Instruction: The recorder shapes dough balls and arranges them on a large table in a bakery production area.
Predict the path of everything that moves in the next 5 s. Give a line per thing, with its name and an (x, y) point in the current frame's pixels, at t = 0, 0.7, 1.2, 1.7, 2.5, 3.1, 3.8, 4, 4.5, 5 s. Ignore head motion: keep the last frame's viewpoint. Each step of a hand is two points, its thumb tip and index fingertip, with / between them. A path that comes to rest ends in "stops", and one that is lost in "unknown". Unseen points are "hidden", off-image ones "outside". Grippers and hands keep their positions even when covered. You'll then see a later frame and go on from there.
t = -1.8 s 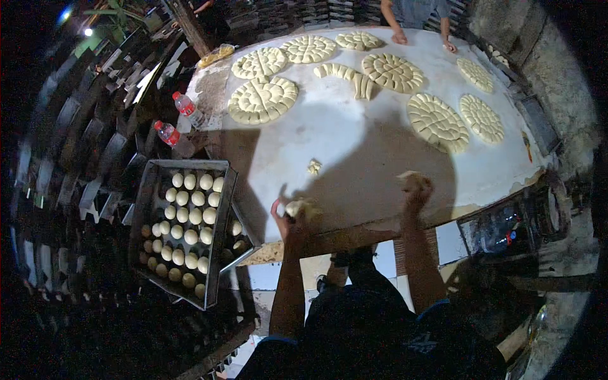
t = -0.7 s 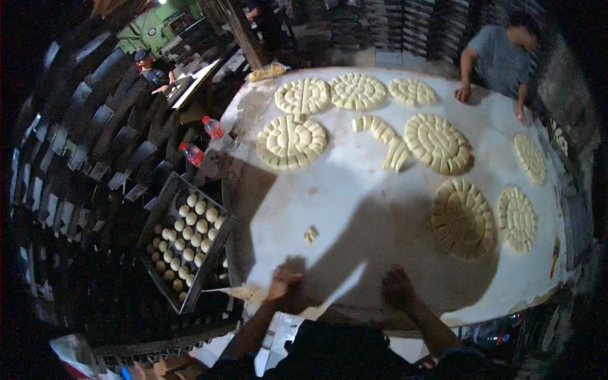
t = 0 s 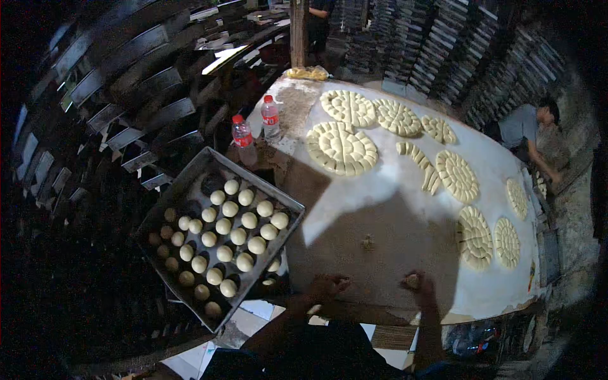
cut dough portion: hidden hidden hidden hidden hidden hidden (410, 170) (413, 175) (354, 259) (442, 287)
left hand: (348, 285)/(347, 278) (386, 302)/(391, 289) (331, 283)/(337, 269) (332, 280)/(331, 271) (189, 206)/(188, 197) (236, 162)/(239, 140) (419, 164)/(410, 162) (421, 166)/(416, 169) (364, 256)/(362, 243) (426, 203)/(433, 183)
right hand: (411, 278)/(410, 276) (399, 275)/(402, 277) (426, 299)/(429, 297) (427, 282)/(431, 278) (352, 218)/(353, 206) (304, 212)/(307, 200) (449, 291)/(450, 294) (448, 292)/(449, 294) (430, 287)/(430, 290) (445, 289)/(452, 286)

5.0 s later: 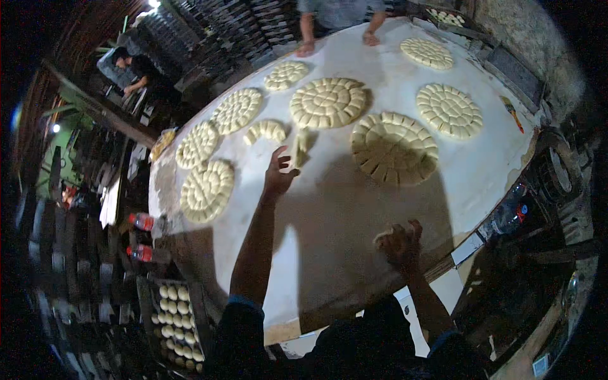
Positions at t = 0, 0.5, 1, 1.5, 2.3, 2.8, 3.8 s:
cut dough portion: (384, 238) (388, 240) (361, 237) hidden hidden hidden hidden
cut dough portion: (298, 150) (305, 163) (276, 286) hidden hidden hidden hidden
left hand: (297, 173)/(286, 149) (311, 173)/(295, 156) (277, 286)/(271, 280) (272, 282)/(265, 276) (267, 284)/(260, 276) (272, 301)/(277, 290) (276, 301)/(277, 293)
right hand: (389, 238)/(396, 227) (392, 240)/(402, 225) (361, 242)/(365, 238) (357, 241)/(362, 234) (350, 226)/(350, 220) (317, 270)/(319, 263) (278, 256)/(276, 251)

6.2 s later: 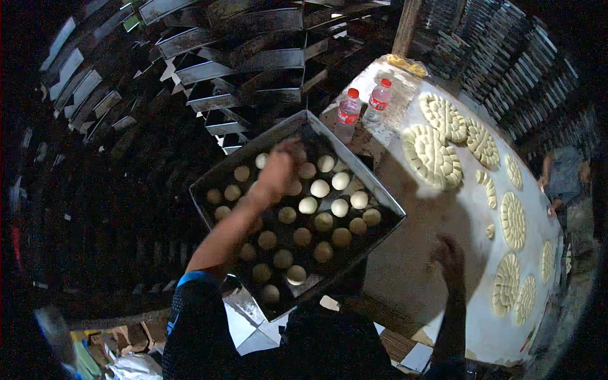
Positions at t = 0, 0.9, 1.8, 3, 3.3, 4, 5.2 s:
small lump of dough: (490, 231) (490, 231) (457, 223) hidden hidden hidden hidden
left hand: (286, 181)/(289, 172) (471, 238)/(486, 221) (467, 203)/(463, 201) (429, 298)/(429, 289) (388, 261)/(394, 260) (408, 273)/(410, 263) (392, 290)/(393, 278)
right hand: (439, 246)/(437, 240) (463, 307)/(465, 306) (475, 326)/(474, 327) (443, 307)/(450, 305) (457, 309)/(462, 306) (462, 292)/(465, 289) (432, 282)/(434, 275)

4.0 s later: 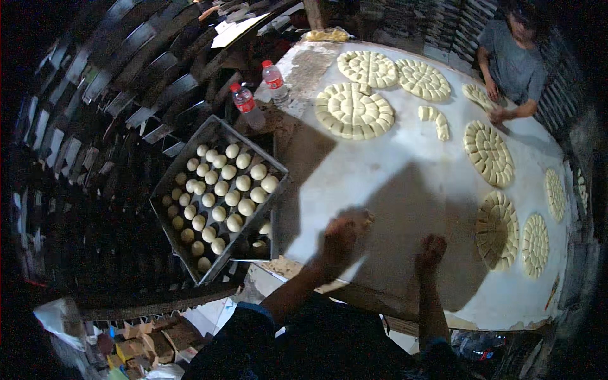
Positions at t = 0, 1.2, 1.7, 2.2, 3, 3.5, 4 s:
left hand: (342, 234)/(339, 224) (319, 256)/(314, 243) (331, 230)/(331, 221) (339, 246)/(339, 240) (212, 155)/(204, 127) (123, 238)/(119, 238) (295, 340)/(295, 336)
right hand: (425, 240)/(429, 234) (366, 237)/(370, 229) (387, 250)/(391, 245) (403, 239)/(406, 231) (179, 142)/(171, 131) (198, 149)/(198, 144) (226, 205)/(234, 206)

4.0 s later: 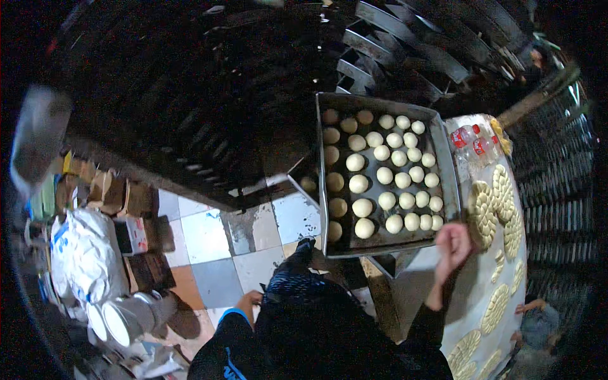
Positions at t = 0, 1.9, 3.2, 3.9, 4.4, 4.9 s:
left hand: (270, 309)/(272, 305) (214, 200)/(204, 201) (264, 243)/(264, 246) (276, 260)/(279, 256) (259, 250)/(262, 249) (247, 214)/(245, 215)
right hand: (456, 239)/(451, 240) (314, 188)/(313, 191) (427, 317)/(430, 319) (440, 302)/(441, 306) (448, 303)/(450, 306) (471, 227)/(475, 218)

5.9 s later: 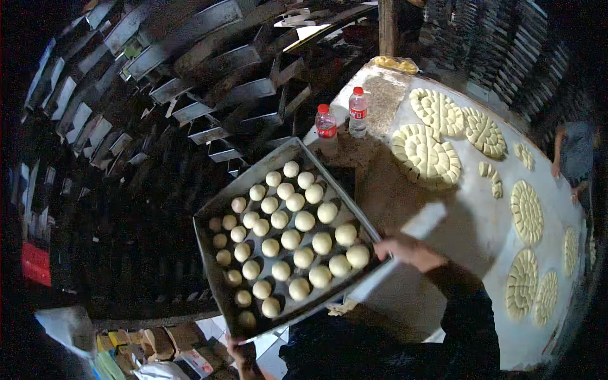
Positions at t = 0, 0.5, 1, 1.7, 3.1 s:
dark metal tray of dough balls: (287, 237) (395, 109) (401, 66) (370, 82) hidden
shiny metal tray of dough balls: (331, 281) (331, 281) (331, 281) (331, 281) (341, 207)
left hand: (236, 336)/(235, 323) (239, 284)/(198, 247) (238, 337)/(229, 336) (241, 320)/(237, 315) (296, 355)/(283, 325)
right hand: (380, 256)/(382, 260) (467, 210)/(475, 194) (433, 87)/(432, 88) (396, 102)/(396, 104) (416, 310)/(418, 310)

